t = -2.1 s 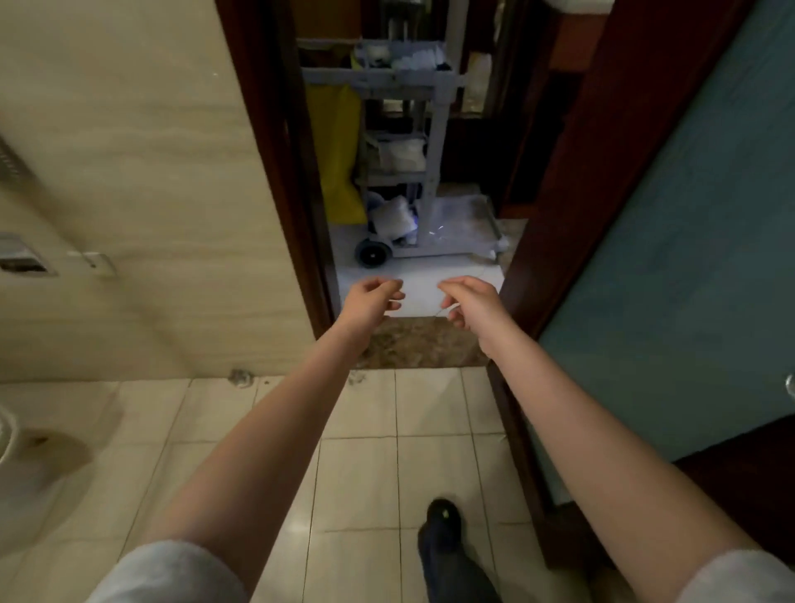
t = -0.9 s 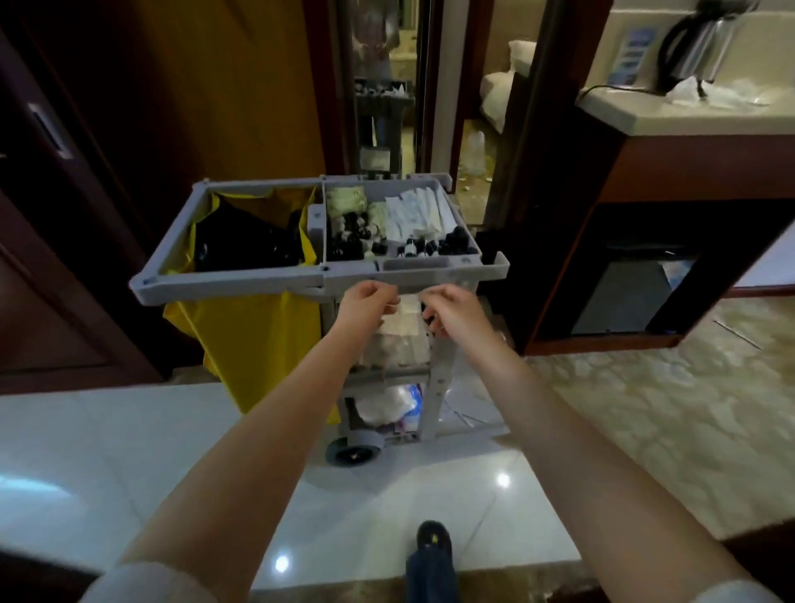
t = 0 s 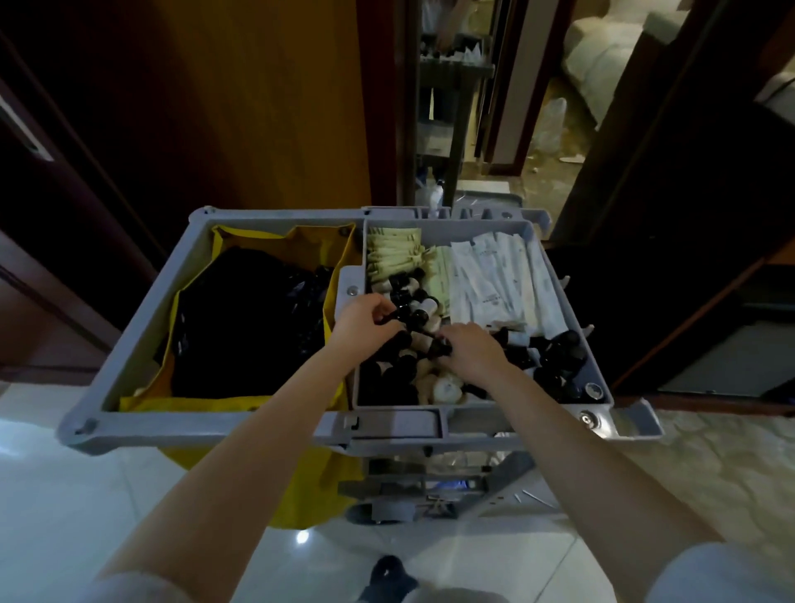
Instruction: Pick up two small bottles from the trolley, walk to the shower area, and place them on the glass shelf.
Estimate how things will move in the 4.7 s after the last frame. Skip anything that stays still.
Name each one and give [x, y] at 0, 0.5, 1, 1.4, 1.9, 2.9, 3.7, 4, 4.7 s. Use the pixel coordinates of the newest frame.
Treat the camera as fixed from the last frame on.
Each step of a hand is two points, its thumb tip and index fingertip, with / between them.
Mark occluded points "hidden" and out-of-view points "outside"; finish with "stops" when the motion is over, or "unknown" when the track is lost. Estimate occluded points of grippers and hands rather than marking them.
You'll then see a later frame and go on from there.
small dark bottle with beige label: [429, 344] [456, 310] [451, 319] [412, 322] [405, 318] [423, 346] outside hidden hidden
small dark bottle with white label: hidden hidden hidden hidden [489, 339] [473, 334] outside hidden hidden
left hand: [401, 318]/[391, 306] [438, 307]/[433, 284] [461, 322]/[463, 335] [420, 320]/[429, 321] [416, 313]/[419, 311] [445, 353]/[430, 346] outside unknown
right hand: [442, 355]/[440, 340] [464, 302]/[462, 289] [487, 300]/[483, 294] [467, 344]/[498, 346] [471, 328]/[490, 322] [464, 337]/[462, 323] outside unknown

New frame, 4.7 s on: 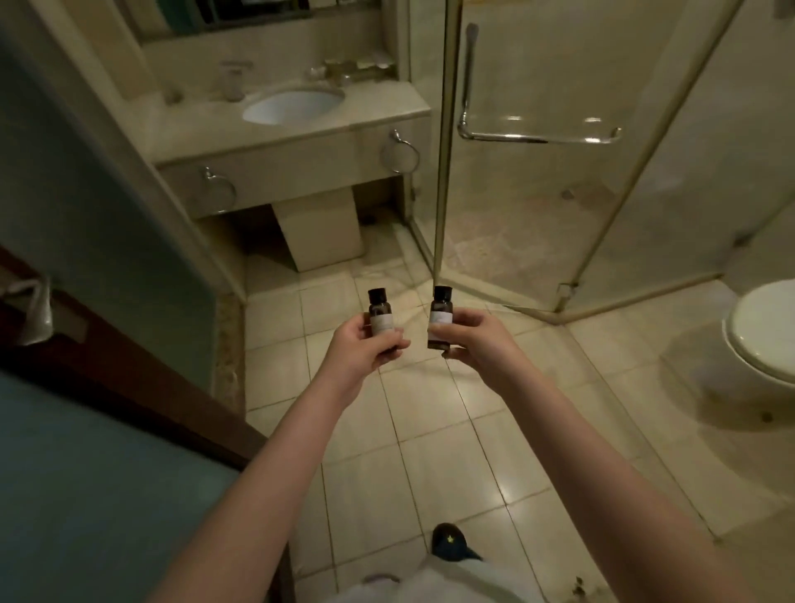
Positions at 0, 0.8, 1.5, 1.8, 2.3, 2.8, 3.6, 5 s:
small dark bottle with beige label: [381, 320] [341, 121] [403, 65] [417, 58] [424, 62] [438, 74] [468, 103] [605, 27]
small dark bottle with white label: [440, 318] [377, 122] [427, 75] [437, 70] [441, 72] [445, 90] [464, 142] [629, 31]
glass shower door with chrome handle: [553, 143] [553, 143] [570, 120] [572, 124] [558, 129] [567, 134] [592, 167] [652, 82]
left hand: [402, 330]/[395, 319] [352, 121]/[351, 126] [409, 68]/[411, 66] [417, 60]/[424, 60] [421, 65]/[431, 63] [434, 78]/[444, 77] [459, 108]/[474, 105] [608, 31]/[609, 30]
right hand: [427, 328]/[429, 318] [370, 122]/[373, 125] [422, 72]/[431, 74] [432, 68]/[445, 70] [437, 68]/[450, 73] [441, 85]/[454, 94] [461, 135]/[475, 144] [625, 29]/[634, 29]

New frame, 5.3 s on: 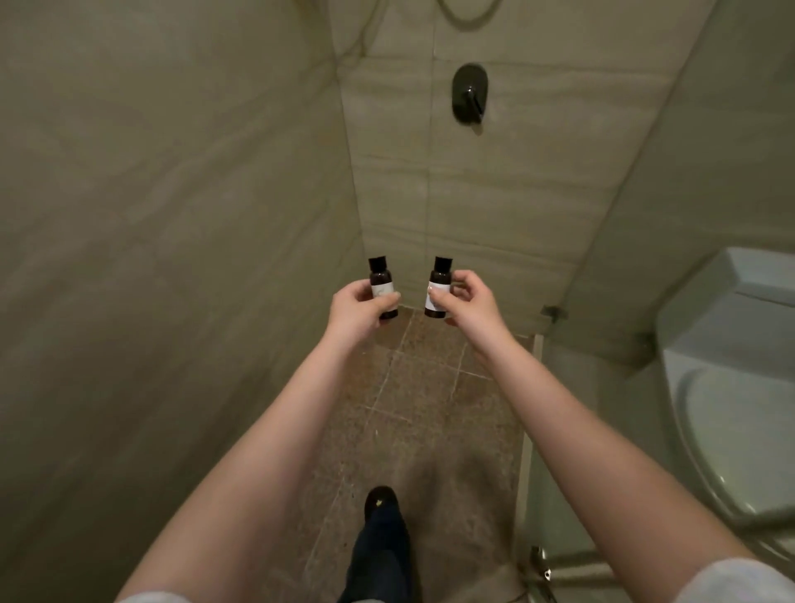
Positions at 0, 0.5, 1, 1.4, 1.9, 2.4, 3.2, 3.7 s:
small dark bottle with beige label: [383, 287] [345, 96] outside outside outside outside outside outside
small dark bottle with white label: [439, 287] [385, 92] outside outside outside outside outside outside
left hand: [398, 295]/[392, 286] [353, 99]/[354, 94] outside outside outside outside outside outside
right hand: [427, 289]/[439, 280] [378, 91]/[386, 88] outside outside outside outside outside outside

